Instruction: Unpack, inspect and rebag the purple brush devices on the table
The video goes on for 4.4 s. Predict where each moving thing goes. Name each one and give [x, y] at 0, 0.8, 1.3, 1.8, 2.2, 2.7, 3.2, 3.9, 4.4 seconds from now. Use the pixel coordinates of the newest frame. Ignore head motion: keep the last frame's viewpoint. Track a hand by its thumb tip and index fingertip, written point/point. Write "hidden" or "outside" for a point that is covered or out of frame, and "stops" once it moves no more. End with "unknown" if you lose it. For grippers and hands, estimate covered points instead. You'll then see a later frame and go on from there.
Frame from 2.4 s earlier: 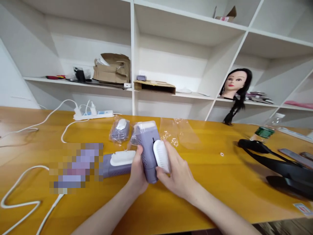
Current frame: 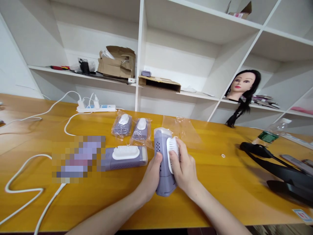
purple brush device: [165, 162] [166, 171] [168, 180] [168, 177] [166, 175] [164, 168] [164, 166] [162, 162] [169, 178]
white oval brush head: [172, 154] [171, 162] [174, 169] [174, 167] [173, 166] [169, 159] [168, 157] [166, 154] [174, 170]
clear plastic bag: [188, 133] [188, 133] [188, 133] [189, 133] [195, 135] [200, 138] [196, 144] [207, 139] hidden
left hand: [160, 150]/[169, 150] [162, 152]/[175, 163] [164, 158]/[175, 170] [166, 158]/[174, 168] [166, 158]/[172, 168] [162, 153]/[170, 159] [162, 151]/[170, 158] [159, 148]/[167, 151] [166, 157]/[177, 165]
right hand: [172, 151]/[173, 138] [173, 146]/[172, 149] [186, 145]/[184, 145] [193, 150]/[192, 150] [196, 148]/[195, 150] [192, 155]/[191, 157] [193, 167]/[187, 161] [201, 150]/[204, 152] unknown

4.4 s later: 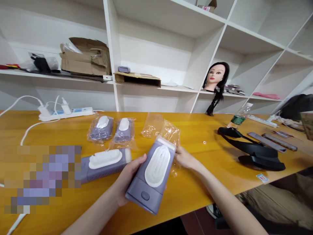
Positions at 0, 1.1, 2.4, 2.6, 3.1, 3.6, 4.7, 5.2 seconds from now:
purple brush device: [153, 174] [156, 185] [154, 182] [153, 180] [153, 172] [158, 169] [161, 156] [159, 158]
white oval brush head: [157, 166] [163, 173] [161, 172] [160, 171] [159, 165] [161, 160] [163, 145] [161, 146]
clear plastic bag: hidden [172, 139] [178, 136] [178, 137] [181, 133] [179, 131] [161, 146] [157, 166]
left hand: [148, 155]/[161, 160] [156, 162]/[164, 175] [157, 166]/[159, 167] [154, 167]/[157, 170] [152, 162]/[153, 163] [152, 161]/[154, 161] [159, 175]/[150, 143] [153, 166]/[153, 151]

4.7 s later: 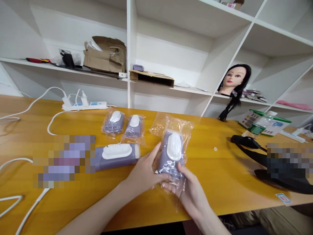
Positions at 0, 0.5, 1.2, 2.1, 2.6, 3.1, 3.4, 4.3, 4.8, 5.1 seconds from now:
purple brush device: [172, 157] [168, 159] [182, 157] [189, 139] stops
white oval brush head: [174, 146] [171, 147] [186, 148] [189, 134] stops
clear plastic bag: [175, 147] [168, 167] [178, 173] [192, 150] stops
purple brush device: [115, 156] [115, 156] [115, 156] [115, 156] [112, 158] [123, 160] [130, 165] [134, 164] [135, 164] [144, 166]
clear plastic bag: [160, 124] [160, 124] [160, 124] [160, 124] [160, 124] [165, 131] [162, 133] [156, 116] [170, 161] [173, 165]
left hand: [168, 175]/[160, 142] [162, 166]/[162, 151] [167, 174]/[170, 165] [134, 138]/[135, 134] [141, 158]/[145, 147] [143, 164]/[155, 156] [160, 175]/[163, 162] [142, 175]/[151, 149] [126, 177]/[133, 154] [133, 187]/[142, 150]
right hand: [176, 162]/[171, 161] [172, 177]/[165, 171] [188, 164]/[187, 160] [195, 137]/[196, 134] [164, 144]/[161, 135] [162, 140]/[163, 140] [161, 148]/[158, 142] [182, 132]/[179, 131] [183, 138]/[170, 134] [172, 152]/[159, 150]

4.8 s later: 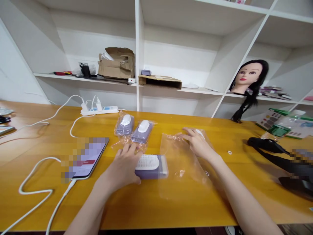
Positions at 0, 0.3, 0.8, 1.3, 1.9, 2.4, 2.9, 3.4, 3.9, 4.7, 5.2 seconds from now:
purple brush device: [146, 166] [154, 168] [148, 144] [164, 173] [163, 166] [163, 171] [162, 170] [163, 159] [166, 155] [166, 153] [167, 152]
clear plastic bag: [180, 164] [184, 168] [180, 140] [175, 140] [177, 136] [181, 135] [175, 135] [169, 126] [168, 132] [166, 148] [166, 154]
left hand: [138, 178]/[144, 156] [144, 188]/[152, 152] [143, 160]/[138, 137] [151, 192]/[156, 158] [159, 180]/[156, 158] [160, 201]/[160, 150] [162, 189]/[163, 157] [166, 176]/[160, 146] [162, 177]/[157, 140] [161, 162]/[160, 153] [159, 156]/[156, 163]
right hand: [193, 140]/[179, 136] [183, 155]/[170, 153] [180, 169]/[170, 150] [181, 155]/[180, 159] [173, 152]/[174, 157] [170, 153]/[169, 158] [169, 151]/[169, 155] [175, 140]/[167, 141] [171, 150]/[169, 150] [170, 158]/[164, 176] [168, 171]/[173, 141]

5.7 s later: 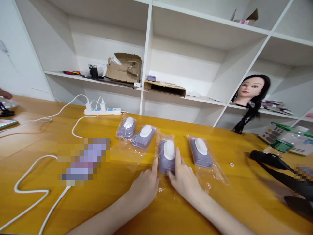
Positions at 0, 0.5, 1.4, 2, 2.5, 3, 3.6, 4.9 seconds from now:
purple brush device: [201, 152] [201, 152] [201, 152] [201, 152] [195, 149] [182, 139] stops
white oval brush head: [202, 146] [202, 146] [202, 146] [202, 146] [196, 143] [182, 134] stops
clear plastic bag: [205, 163] [205, 163] [205, 163] [205, 163] [198, 163] [186, 148] stops
purple brush device: [167, 155] [168, 149] [171, 149] [169, 142] stops
clear plastic bag: [167, 161] [168, 160] [174, 162] [172, 153] [172, 150] stops
clear plastic bag: [142, 142] [142, 142] [142, 142] [144, 141] [146, 142] [148, 140] [148, 139] hidden
left hand: [157, 178]/[156, 158] [163, 182]/[166, 164] [169, 176]/[165, 160] [151, 149]/[146, 140] [167, 165]/[163, 148] [164, 160]/[164, 149] [163, 155]/[161, 146] unknown
right hand: [172, 170]/[177, 148] [174, 163]/[177, 153] [174, 158]/[174, 144] [175, 150]/[175, 140] [190, 149]/[198, 141] [179, 139]/[183, 131] [169, 155]/[163, 148] [154, 168]/[148, 150]

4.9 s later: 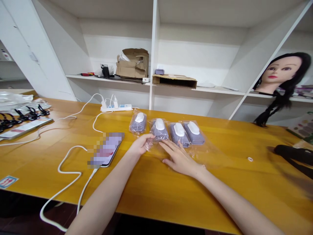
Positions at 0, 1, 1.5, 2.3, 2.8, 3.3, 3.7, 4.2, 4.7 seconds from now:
purple brush device: hidden [160, 133] [161, 136] [152, 124] [153, 127] [156, 131] [164, 137] [165, 145] [171, 142]
clear plastic bag: hidden [159, 140] [157, 147] [158, 139] [160, 139] [162, 143] [166, 141] [163, 141] [165, 133]
right hand: [165, 159]/[159, 143] [168, 151]/[167, 140] [170, 151]/[166, 146] [166, 193]/[156, 184] [172, 162]/[165, 150] [173, 153]/[171, 151] [176, 150]/[173, 149] [173, 158]/[171, 152] [173, 156]/[175, 151]

